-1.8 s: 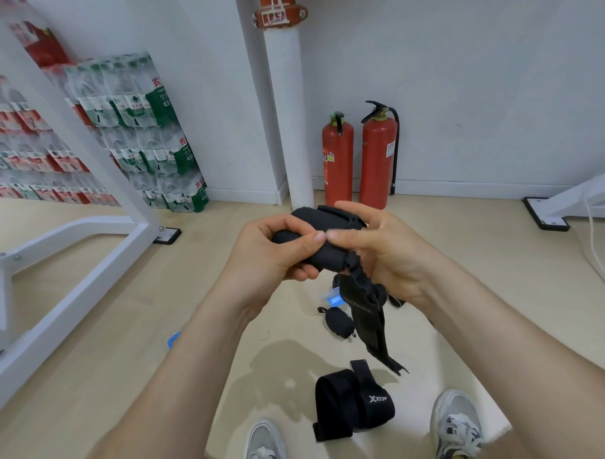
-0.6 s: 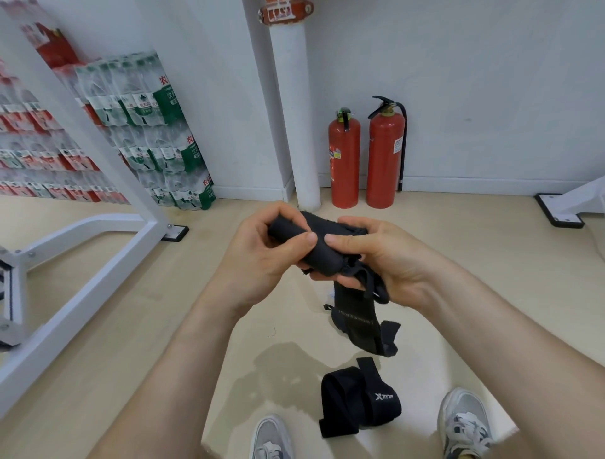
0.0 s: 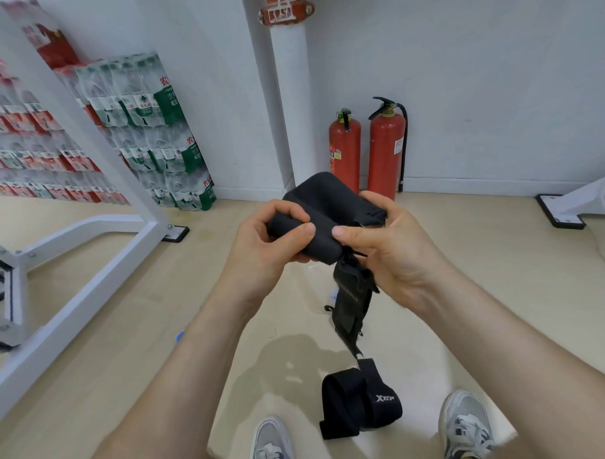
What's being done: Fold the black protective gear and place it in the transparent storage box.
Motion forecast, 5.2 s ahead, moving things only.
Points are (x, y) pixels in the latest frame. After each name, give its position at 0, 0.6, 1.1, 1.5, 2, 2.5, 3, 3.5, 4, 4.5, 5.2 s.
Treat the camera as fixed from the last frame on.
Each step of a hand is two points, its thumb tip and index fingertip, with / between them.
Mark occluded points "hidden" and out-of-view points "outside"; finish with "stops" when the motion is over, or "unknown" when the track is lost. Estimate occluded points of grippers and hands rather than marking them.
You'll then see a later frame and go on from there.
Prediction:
black wrist wrap with grey stripes: (326, 222) (333, 232) (332, 220) (331, 229) (330, 226) (324, 244) (327, 243) (328, 237) (328, 240) (337, 244) (340, 254)
left hand: (314, 231)/(309, 223) (327, 251)/(318, 221) (327, 229)/(310, 230) (322, 222)/(312, 224) (319, 260)/(326, 203) (313, 240)/(306, 243) (309, 218)/(302, 230) (316, 256)/(309, 213) (313, 267)/(310, 223) (311, 221)/(326, 237) (324, 224)/(336, 225)
right hand: (328, 238)/(346, 198) (342, 237)/(333, 215) (334, 237)/(352, 199) (328, 242)/(335, 205) (332, 249)/(333, 209) (325, 242)/(322, 219) (316, 260)/(329, 208) (326, 258)/(335, 211) (335, 243)/(324, 220) (332, 230)/(331, 237) (334, 260)/(325, 238)

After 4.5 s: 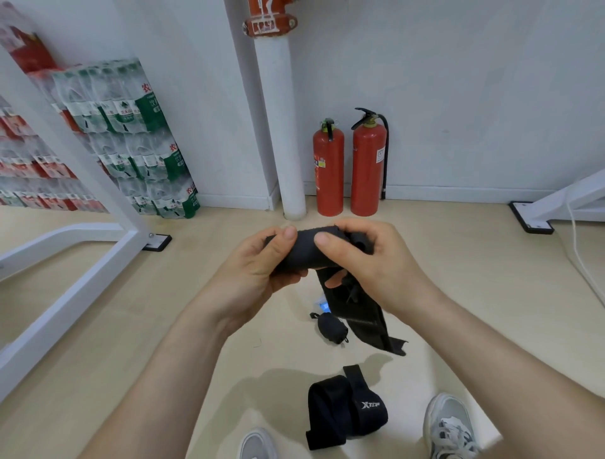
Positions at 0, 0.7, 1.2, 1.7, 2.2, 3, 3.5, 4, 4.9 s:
black wrist wrap with grey stripes: (320, 253) (323, 262) (318, 254) (340, 237) (329, 252) (333, 259) (362, 260) (351, 293) (356, 267)
left hand: (294, 230)/(309, 246) (307, 233)/(318, 234) (300, 231)/(313, 213) (337, 249)/(322, 217) (306, 281)/(306, 256) (314, 235)/(313, 235) (335, 244)/(340, 264) (356, 263)/(345, 264) (358, 259)/(352, 234)
right hand: (315, 239)/(313, 245) (316, 269)/(307, 247) (324, 270)/(311, 239) (346, 237)/(338, 214) (384, 188)/(328, 223) (364, 270)/(323, 266) (334, 253)/(343, 260) (375, 294)/(352, 275) (349, 229)/(345, 220)

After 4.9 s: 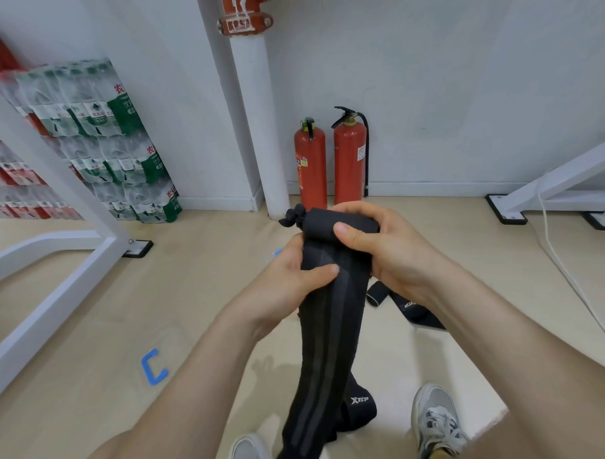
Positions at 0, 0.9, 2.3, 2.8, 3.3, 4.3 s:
black wrist wrap with grey stripes: (336, 265) (324, 263) (301, 252) (309, 260) (313, 253) (317, 251)
left hand: (338, 257)/(331, 233) (314, 253)/(307, 226) (297, 245)/(282, 207) (315, 252)/(306, 212) (299, 243)/(297, 213) (312, 248)/(303, 205)
right hand: (327, 228)/(324, 219) (324, 257)/(314, 221) (303, 249)/(291, 220) (304, 222)/(299, 221) (310, 205)/(302, 218) (319, 214)/(308, 211)

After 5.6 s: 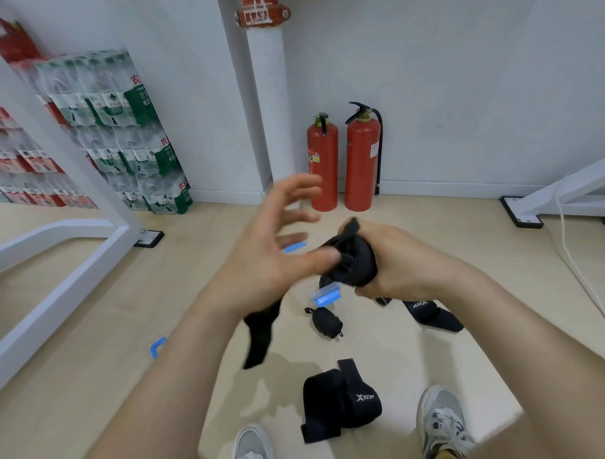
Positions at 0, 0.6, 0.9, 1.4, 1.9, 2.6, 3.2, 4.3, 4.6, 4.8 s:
black wrist wrap with grey stripes: (348, 260) (353, 254) (349, 248) (333, 256) (327, 254) (337, 237) (335, 255) (335, 249) (328, 250) (330, 246)
left hand: (314, 247)/(316, 195) (341, 307)/(339, 288) (347, 289)/(332, 283) (339, 275)/(316, 291) (332, 281)/(314, 293) (303, 288)/(284, 282) (347, 277)/(345, 255) (334, 235)/(339, 229) (327, 236)/(330, 226) (324, 224)/(325, 220)
right hand: (359, 289)/(344, 248) (373, 288)/(349, 256) (360, 265)/(355, 241) (334, 265)/(335, 229) (329, 261)/(331, 224) (354, 252)/(343, 228) (352, 272)/(337, 227) (331, 260)/(327, 208) (331, 243)/(328, 211) (330, 248)/(325, 206)

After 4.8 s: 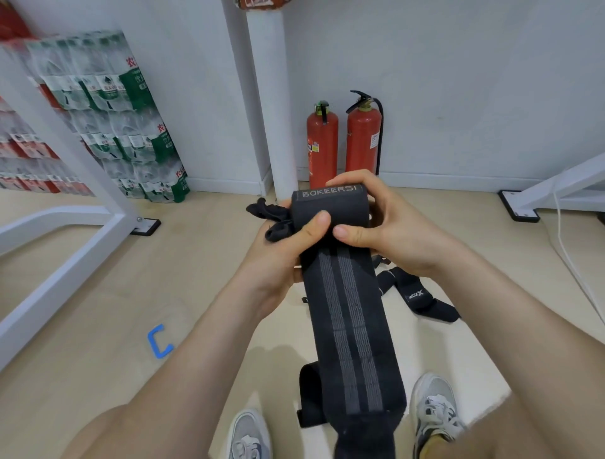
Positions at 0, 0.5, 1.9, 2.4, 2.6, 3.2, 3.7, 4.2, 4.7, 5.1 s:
black wrist wrap with grey stripes: (331, 232) (334, 246) (332, 229) (330, 234) (334, 226) (340, 219) (321, 239) (313, 270) (362, 334) (362, 333)
left hand: (326, 209)/(326, 206) (334, 241)/(324, 210) (333, 235)/(329, 194) (327, 253)/(323, 198) (290, 256)/(330, 189) (326, 259)/(325, 264) (310, 242)/(306, 235) (306, 267)/(300, 247) (374, 322)/(373, 305) (368, 349)/(368, 320)
right hand: (330, 234)/(327, 192) (334, 227)/(320, 217) (329, 205)/(325, 203) (332, 215)/(321, 209) (338, 211)/(334, 198) (338, 216)/(344, 191) (337, 248)/(314, 214) (308, 284)/(306, 250) (369, 330)/(345, 302) (446, 351)/(430, 343)

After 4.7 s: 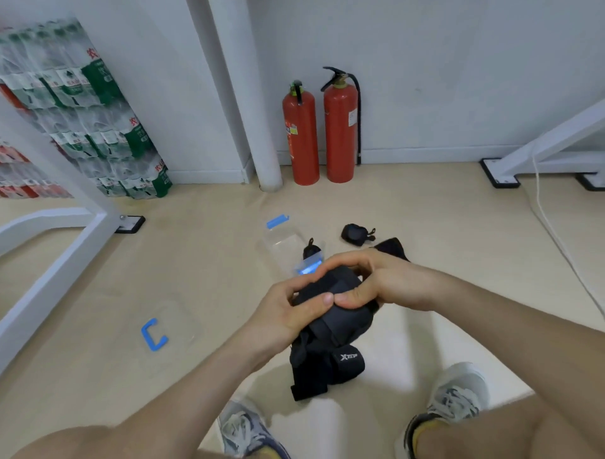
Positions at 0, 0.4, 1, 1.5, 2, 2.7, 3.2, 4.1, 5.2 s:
black wrist wrap with grey stripes: (333, 308) (345, 309) (346, 300) (358, 320) (358, 320) (358, 320) (358, 320) (358, 320) hidden
black XTEP wrist brace: (329, 369) (329, 369) (329, 369) (341, 360) (316, 372) (320, 200) (283, 214) (298, 212) (290, 203)
black XTEP wrist brace: (391, 249) (391, 249) (391, 249) (392, 240) (384, 247) (433, 288) (364, 293) (334, 236) (367, 233)
left hand: (340, 295)/(341, 279) (350, 323)/(349, 296) (367, 309)/(372, 308) (341, 362)/(330, 348) (353, 373)/(359, 369) (300, 189)/(326, 161) (274, 177)/(273, 163) (280, 190)/(283, 159) (278, 192)/(277, 140)
right hand: (335, 303)/(313, 279) (420, 318)/(406, 312) (434, 296)/(418, 291) (399, 283)/(391, 276) (390, 269)/(384, 257) (353, 178)/(350, 191) (299, 193)/(316, 207) (333, 142)/(324, 161) (336, 151)/(324, 152)

